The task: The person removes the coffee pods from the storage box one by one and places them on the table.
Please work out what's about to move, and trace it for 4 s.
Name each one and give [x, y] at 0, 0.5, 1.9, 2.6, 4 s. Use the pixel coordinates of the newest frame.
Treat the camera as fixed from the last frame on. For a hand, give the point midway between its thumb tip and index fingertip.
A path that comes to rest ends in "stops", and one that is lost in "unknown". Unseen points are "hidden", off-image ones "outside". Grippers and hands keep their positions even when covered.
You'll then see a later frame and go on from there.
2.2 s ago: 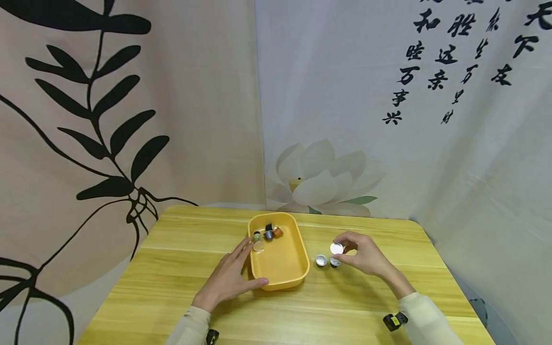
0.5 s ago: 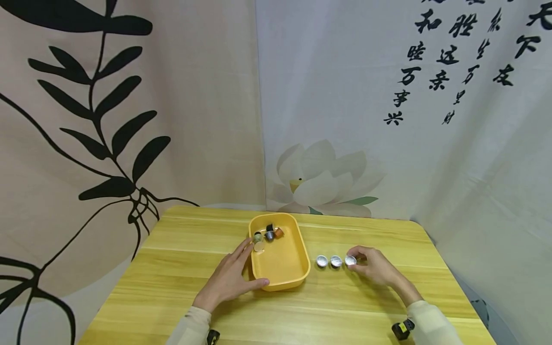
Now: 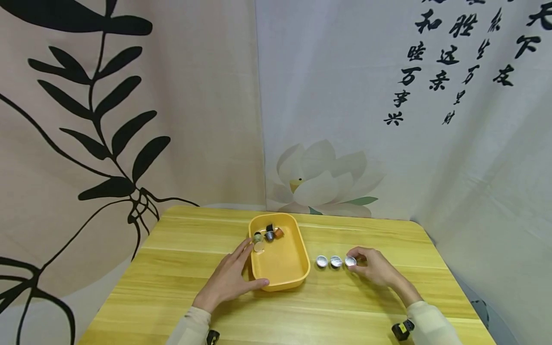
right hand: [341, 263] [341, 263] [340, 259] [332, 247] [288, 236]

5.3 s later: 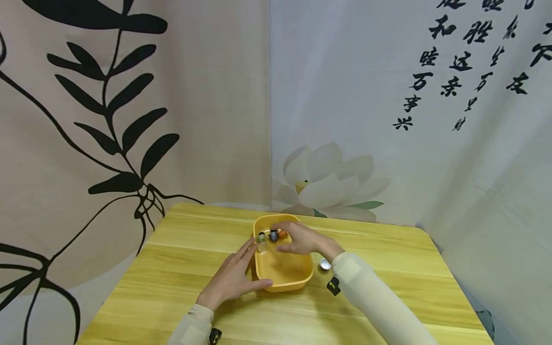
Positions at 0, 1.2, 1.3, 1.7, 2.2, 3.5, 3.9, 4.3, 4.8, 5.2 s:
green coffee pod with silver foil lid: [261, 238] [262, 239] [262, 239] [263, 243] [267, 259] [281, 255] [287, 253] [290, 254] [292, 254] [295, 252]
right hand: [268, 237] [258, 248] [258, 248] [260, 253] [263, 258] [274, 253] [280, 252] [283, 252] stops

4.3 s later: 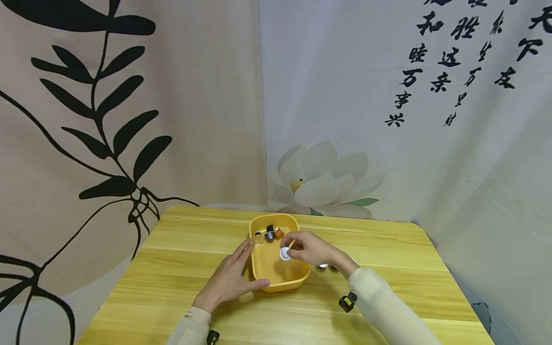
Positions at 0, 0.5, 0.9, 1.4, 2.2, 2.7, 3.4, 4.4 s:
green coffee pod with silver foil lid: [285, 253] [288, 253] [291, 251] [295, 252] [309, 250] [318, 251] [336, 252] [359, 255]
right hand: [278, 252] [281, 251] [282, 252] [287, 253] [300, 251] [311, 252] [328, 254] [351, 257]

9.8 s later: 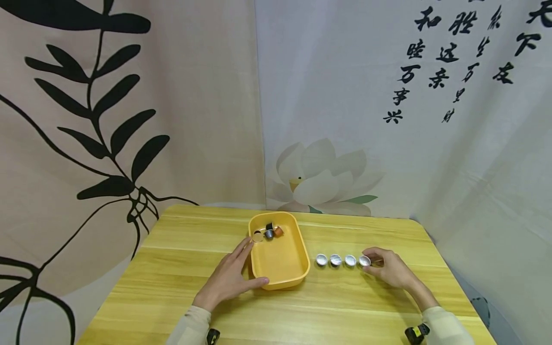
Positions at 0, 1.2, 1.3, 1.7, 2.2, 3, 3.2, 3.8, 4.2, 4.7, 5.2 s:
right hand: [356, 261] [353, 244] [351, 243] [341, 240] [327, 239] [308, 239] [302, 238] [284, 235] [278, 234] stops

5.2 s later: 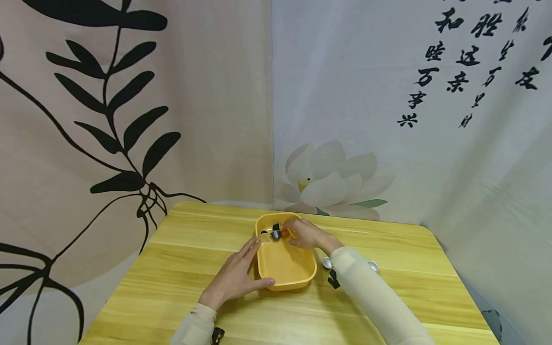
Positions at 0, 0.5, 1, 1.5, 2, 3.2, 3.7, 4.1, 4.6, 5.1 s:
copper-orange coffee pod: [285, 232] [287, 235] [289, 239] [290, 239] [292, 236] [324, 240] [334, 252] [338, 263] [340, 269] [340, 274]
right hand: [281, 236] [282, 241] [284, 243] [283, 243] [286, 239] [317, 243] [328, 254] [331, 264] [332, 269] [330, 276]

